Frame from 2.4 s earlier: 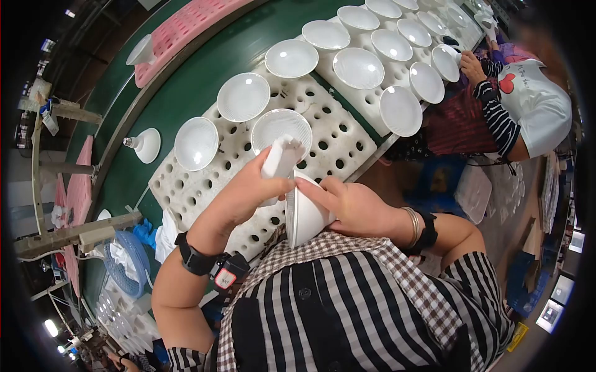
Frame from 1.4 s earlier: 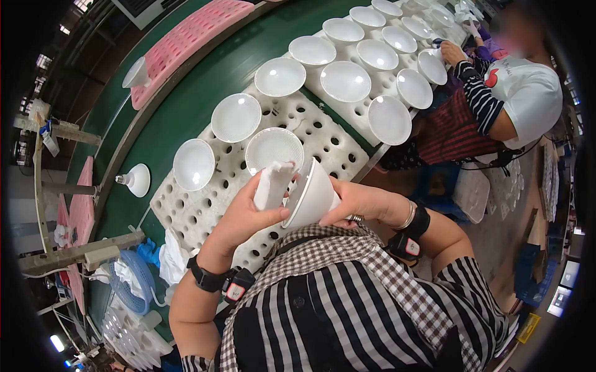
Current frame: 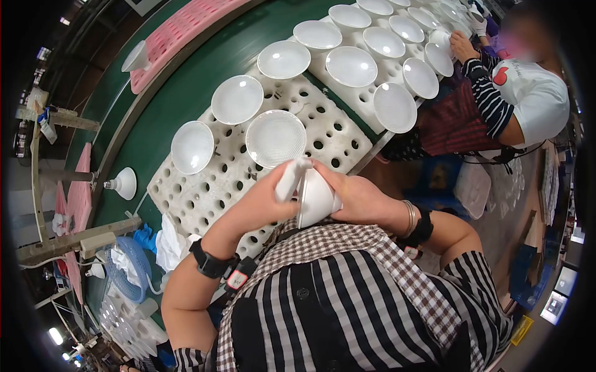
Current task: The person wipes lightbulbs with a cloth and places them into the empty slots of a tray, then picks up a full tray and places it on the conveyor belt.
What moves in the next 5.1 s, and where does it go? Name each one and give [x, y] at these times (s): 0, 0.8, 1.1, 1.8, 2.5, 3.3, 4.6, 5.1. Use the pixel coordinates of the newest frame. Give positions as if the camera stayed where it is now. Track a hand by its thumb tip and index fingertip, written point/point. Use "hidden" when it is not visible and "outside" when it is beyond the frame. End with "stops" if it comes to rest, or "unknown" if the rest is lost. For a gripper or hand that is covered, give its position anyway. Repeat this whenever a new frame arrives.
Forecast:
white wiping cloth: [291, 179] [259, 155] [238, 140] [256, 143] [208, 136] [249, 129] [227, 116] [235, 86]
white cone-shaped lightbulb: [318, 196] [295, 170] [281, 152] [268, 156] [278, 124] [287, 119] [290, 146] [298, 123]
left hand: [297, 205]/[303, 165] [277, 171]/[272, 137] [255, 155]/[246, 123] [266, 162]/[257, 130] [201, 128]/[210, 109] [248, 117]/[258, 103] [250, 128]/[249, 107] [231, 105]/[232, 80]
right hand: [332, 209]/[312, 156] [320, 187]/[307, 143] [309, 171]/[302, 137] [273, 170]/[265, 129] [307, 131]/[288, 84] [337, 104]/[287, 90] [312, 97]/[263, 136] [334, 91]/[284, 99]

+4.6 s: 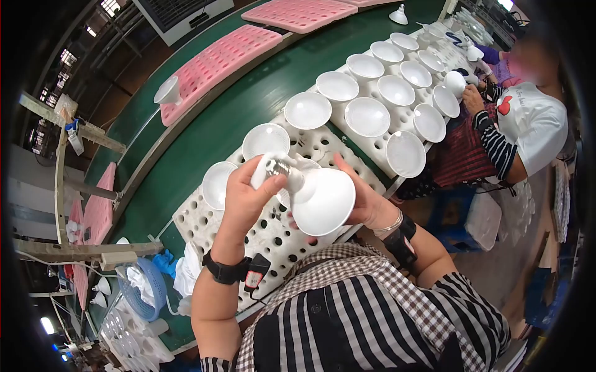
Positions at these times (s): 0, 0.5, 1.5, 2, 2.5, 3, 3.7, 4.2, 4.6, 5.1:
white wiping cloth: [266, 169] [274, 145] [294, 173] [289, 164] [279, 172] [149, 161] [156, 167] [216, 194] [255, 174] [253, 157]
white cone-shaped lightbulb: [317, 196] [318, 178] [309, 184] [319, 172] [313, 172] [172, 154] [165, 170] [212, 186] [284, 181] [300, 167]
left hand: [286, 182]/[284, 162] [270, 161]/[272, 140] [312, 195]/[303, 162] [285, 173]/[288, 153] [297, 181]/[287, 157] [157, 157]/[153, 154] [161, 166]/[152, 164] [232, 193]/[218, 176] [256, 192]/[252, 159] [257, 174]/[255, 150]
right hand: [335, 154]/[293, 186] [353, 149]/[311, 154] [340, 152]/[299, 161] [349, 151]/[308, 152] [338, 151]/[302, 156] [336, 174]/[322, 176] [340, 176]/[332, 172] [302, 132]/[257, 158] [322, 155]/[282, 152] [337, 148]/[289, 143]

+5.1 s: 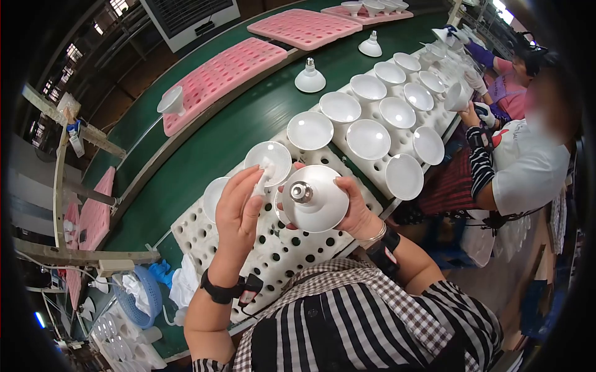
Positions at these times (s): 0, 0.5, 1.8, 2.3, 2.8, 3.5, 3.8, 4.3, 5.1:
white wiping cloth: [262, 180] [216, 169] [202, 229] [263, 191] [251, 217] [267, 226] [266, 236] [285, 259] [288, 264]
white cone-shaped lightbulb: [313, 197] [268, 189] [150, 251] stops
white cone-shaped lightbulb: [282, 205] hidden [311, 207] [292, 221] [284, 242] [296, 219] [298, 236] [315, 263] [316, 261]
left hand: [266, 197]/[264, 174] [236, 176]/[228, 161] [202, 233]/[201, 225] [273, 213]/[268, 192] [262, 233]/[250, 206] [278, 246]/[268, 212] [273, 257]/[267, 219] [291, 278]/[289, 245] [290, 287]/[291, 254]
right hand: [342, 175]/[295, 166] [317, 171]/[286, 181] [311, 194]/[295, 191] [288, 227]/[280, 210] [294, 262]/[283, 243] [305, 233]/[301, 210] [308, 259]/[294, 236] [320, 282]/[309, 253] [321, 284]/[313, 254]

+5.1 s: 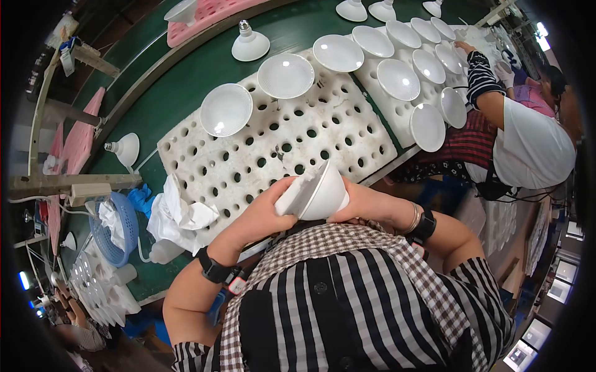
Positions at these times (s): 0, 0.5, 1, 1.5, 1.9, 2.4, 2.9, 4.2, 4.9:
white wiping cloth: [295, 192] [294, 180] [296, 181] [307, 169] [304, 152] [299, 143] [314, 128] [300, 140] [304, 132]
white cone-shaped lightbulb: [326, 193] [324, 194] [324, 193] [327, 195] [323, 194] [321, 191] [326, 148] [311, 137] [310, 131]
left hand: [294, 219]/[298, 180] [302, 202]/[303, 166] [305, 204]/[306, 166] [315, 196]/[314, 156] [313, 172]/[313, 148] [301, 153]/[307, 146] [312, 154]/[324, 126] [287, 152]/[292, 130] [294, 144]/[305, 126]
right hand: [331, 221]/[323, 185] [330, 220]/[317, 181] [331, 222]/[317, 179] [335, 213]/[330, 155] [339, 209]/[323, 156] [334, 198]/[319, 155] [332, 170]/[308, 177] [319, 163]/[333, 131] [320, 158]/[326, 130]

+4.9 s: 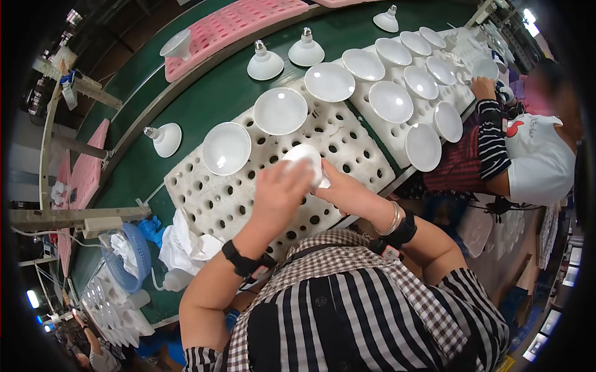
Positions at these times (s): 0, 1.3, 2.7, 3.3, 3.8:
white wiping cloth: [300, 169] [284, 161] [292, 117] [272, 139] [315, 133]
white cone-shaped lightbulb: [306, 166] [328, 169] [329, 151] [320, 150] [337, 157]
left hand: [292, 181]/[300, 164] [308, 178]/[296, 145] [290, 133]/[298, 110] [281, 120]/[282, 124] [296, 145]/[302, 123]
right hand: [316, 192]/[322, 163] [377, 157]/[323, 134] [357, 132]/[326, 130] [352, 157]/[335, 119] [368, 125]/[328, 127]

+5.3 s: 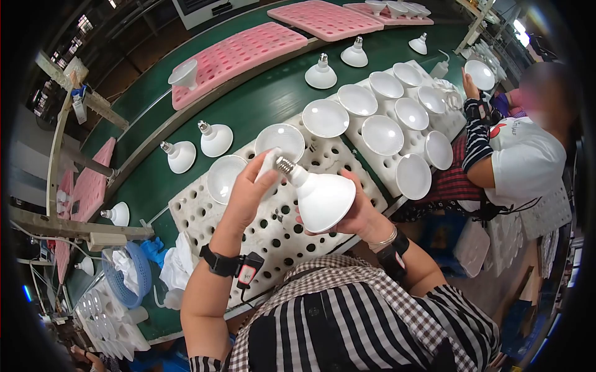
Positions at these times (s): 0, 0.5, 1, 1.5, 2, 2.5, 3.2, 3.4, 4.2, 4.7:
white wiping cloth: [270, 167] [249, 177] [258, 173] [262, 169] [173, 127] [183, 127] [236, 160] [236, 159] [268, 155] [363, 177]
white cone-shaped lightbulb: [319, 197] [294, 207] [314, 187] [313, 195] [203, 129] [206, 137] [206, 137] [206, 137] hidden hidden
white cone-shaped lightbulb: [227, 179] [227, 179] [227, 179] [227, 179] [227, 179] [227, 179] [241, 171] [237, 166] [281, 187] [307, 210]
left hand: [271, 169]/[272, 155] [265, 186]/[264, 177] [275, 188]/[270, 165] [277, 172]/[275, 163] [183, 121]/[181, 121] [192, 125]/[188, 126] [257, 193]/[240, 155] [247, 187]/[235, 149] [280, 209]/[266, 154] [362, 195]/[365, 172]
right hand: [345, 167]/[303, 182] [321, 186]/[291, 188] [319, 215]/[333, 151] [336, 177]/[311, 170] [344, 185]/[329, 188] [350, 190]/[337, 192] [337, 194]/[325, 195] [335, 192]/[321, 193] [327, 225]/[324, 182] [327, 229]/[326, 207]

